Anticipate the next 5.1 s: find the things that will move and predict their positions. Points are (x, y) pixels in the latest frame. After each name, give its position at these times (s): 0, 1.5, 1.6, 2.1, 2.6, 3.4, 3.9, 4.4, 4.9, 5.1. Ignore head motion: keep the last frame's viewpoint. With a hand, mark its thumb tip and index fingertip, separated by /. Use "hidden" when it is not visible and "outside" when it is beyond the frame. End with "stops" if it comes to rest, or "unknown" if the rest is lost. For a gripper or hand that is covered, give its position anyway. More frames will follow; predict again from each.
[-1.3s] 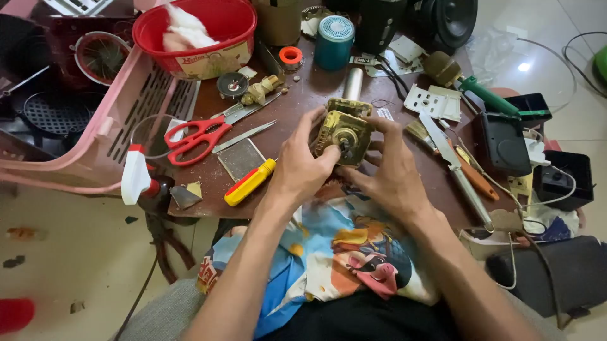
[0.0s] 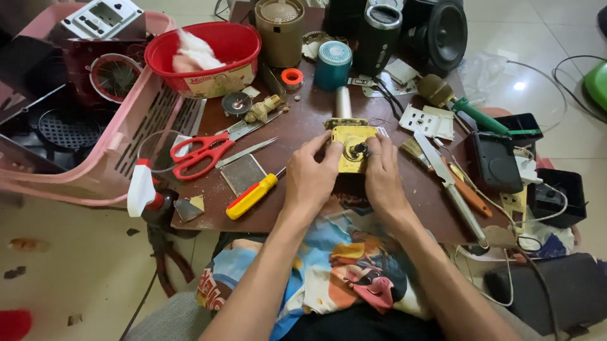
left hand: (339, 142)/(331, 133) (340, 144)/(340, 120) (339, 147)/(337, 121) (338, 151)/(333, 122) (340, 154)/(338, 121) (340, 157)/(327, 127) (339, 159)/(331, 144) (338, 157)/(332, 145) (340, 164)/(330, 154) (339, 158)/(332, 156)
right hand: (371, 138)/(367, 137) (369, 120)/(357, 130) (381, 124)/(369, 132) (374, 120)/(359, 120) (371, 125)/(360, 133) (376, 123)/(353, 119) (368, 128)/(364, 123) (364, 125)/(359, 122) (368, 128)/(361, 124) (362, 127)/(354, 121)

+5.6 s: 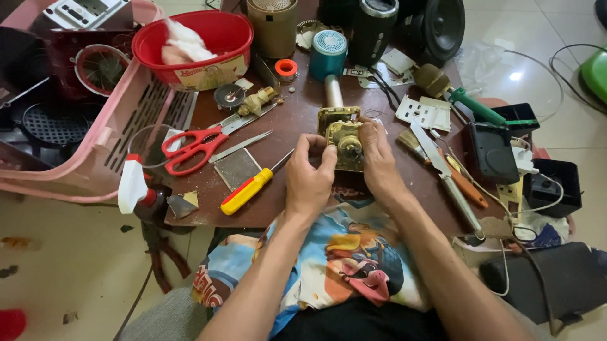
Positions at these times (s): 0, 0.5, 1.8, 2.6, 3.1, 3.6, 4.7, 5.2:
gold karaoke microphone body: (344, 137) (338, 137) (350, 126) (343, 125) (341, 128) (345, 133) (351, 142) (356, 143)
left hand: (334, 149)/(327, 146) (332, 140)/(327, 136) (330, 156)/(327, 126) (333, 158)/(324, 137) (328, 155)/(325, 146) (327, 163)/(337, 154) (333, 164)/(334, 152) (334, 164)/(334, 152)
right hand: (365, 121)/(358, 114) (355, 110)/(338, 133) (371, 142)/(382, 108) (336, 170)/(361, 104) (334, 169)/(348, 103) (336, 162)/(389, 110) (346, 198)/(399, 139) (344, 189)/(398, 143)

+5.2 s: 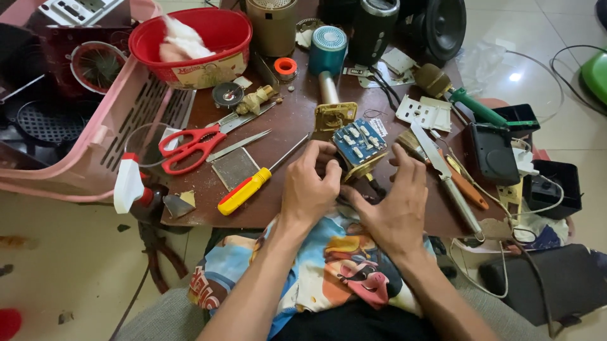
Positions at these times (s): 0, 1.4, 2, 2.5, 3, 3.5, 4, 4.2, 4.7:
white slotted cover panel: (414, 113) (414, 113) (414, 113) (411, 112) (424, 80) (319, 164) (308, 161) (291, 154) (293, 162)
plain cream cover panel: (439, 114) (439, 114) (439, 114) (433, 105) (447, 72) (354, 148) (425, 119) (432, 122) (402, 148)
left hand: (333, 164)/(334, 152) (332, 164)/(333, 151) (333, 164)/(335, 152) (334, 164)/(334, 153) (332, 161)/(333, 152) (336, 163)/(324, 161) (321, 172)/(312, 155) (314, 169)/(291, 138) (320, 159)/(303, 145)
right hand: (344, 189)/(399, 143) (374, 178)/(391, 140) (434, 123)/(439, 116) (416, 116)/(458, 112) (441, 88)/(446, 90) (343, 162)/(362, 145) (421, 126)/(430, 111) (429, 129)/(441, 116) (400, 149)/(416, 144)

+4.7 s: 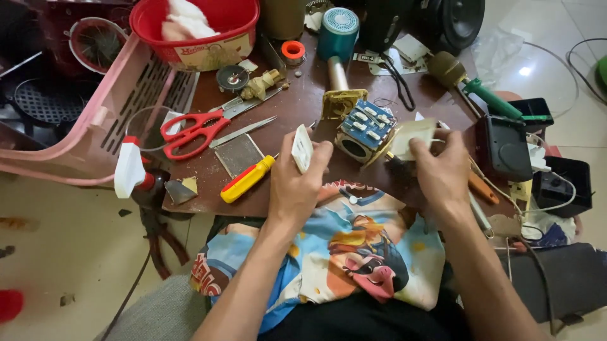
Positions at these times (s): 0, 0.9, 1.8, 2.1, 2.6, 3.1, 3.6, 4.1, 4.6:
white slotted cover panel: (302, 149) (318, 156) (324, 168) (326, 157) (325, 160) (327, 160) (295, 146) (312, 154) (318, 153)
small white round button: (353, 200) hidden (373, 178) (352, 165) (329, 163) (330, 164) (332, 164) (309, 163) (318, 159)
left hand: (330, 147)/(311, 132) (368, 167)/(310, 134) (347, 152)/(325, 145) (324, 155)/(314, 148) (318, 154)/(315, 150) (321, 161)/(315, 152) (284, 146)/(293, 133) (304, 153)/(321, 154) (311, 155)/(324, 146)
right hand: (411, 140)/(428, 135) (363, 192)/(360, 182) (381, 179)/(376, 169) (361, 168)/(356, 158) (332, 163)/(335, 163) (335, 169)/(337, 165) (337, 167)/(336, 161) (314, 165)/(315, 161) (322, 161)/(322, 159)

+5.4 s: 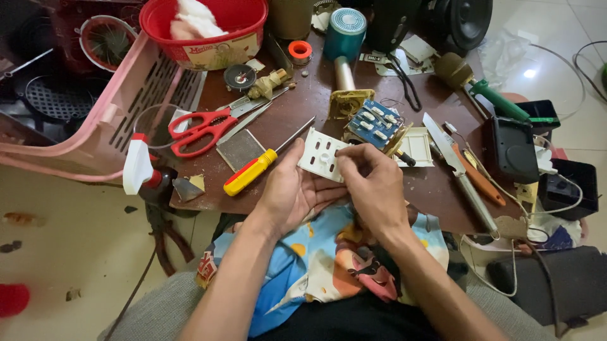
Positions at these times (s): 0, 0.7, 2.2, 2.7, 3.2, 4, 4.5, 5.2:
white slotted cover panel: (323, 155) (324, 155) (327, 151) (321, 151) (330, 146) (357, 143) (357, 138) (368, 128)
left hand: (298, 135)/(345, 158) (303, 138)/(342, 154) (312, 140)/(332, 149) (305, 133)/(330, 137) (357, 162)/(315, 124) (381, 164)/(339, 118) (377, 154)/(340, 110) (389, 140)/(351, 104)
right hand: (341, 160)/(337, 154) (327, 167)/(326, 161) (330, 166)/(323, 155) (315, 185)/(317, 148) (380, 132)/(397, 110) (389, 123)/(390, 123) (394, 119)/(385, 123) (408, 97)/(394, 130)

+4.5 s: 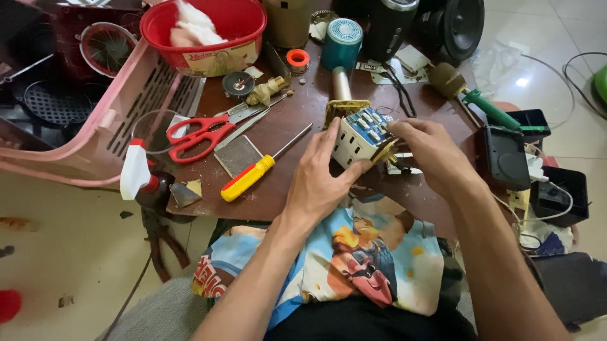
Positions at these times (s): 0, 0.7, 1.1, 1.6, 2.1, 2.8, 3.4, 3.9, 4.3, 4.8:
gold karaoke microphone body: (365, 134) (368, 140) (372, 143) (374, 143) (370, 143) (369, 145) (373, 138) (371, 134) (363, 145) (356, 144)
white slotted cover panel: (353, 146) (363, 136) (373, 139) (378, 139) (375, 139) (334, 115) (317, 126) (323, 129) stops
left hand: (372, 161)/(336, 118) (384, 148)/(347, 113) (389, 153)/(361, 122) (393, 157)/(366, 118) (393, 157)/(364, 116) (357, 130)/(313, 108) (332, 136)/(302, 114) (340, 139)/(305, 117) (344, 144)/(308, 118) (343, 147)/(304, 121)
right hand: (389, 127)/(380, 131) (402, 107)/(389, 138) (416, 125)/(392, 139) (411, 142)/(397, 134) (395, 141)/(391, 127) (400, 143)/(392, 129) (395, 124)/(381, 143) (404, 111)/(377, 123) (356, 158)/(382, 129) (350, 177)/(371, 126)

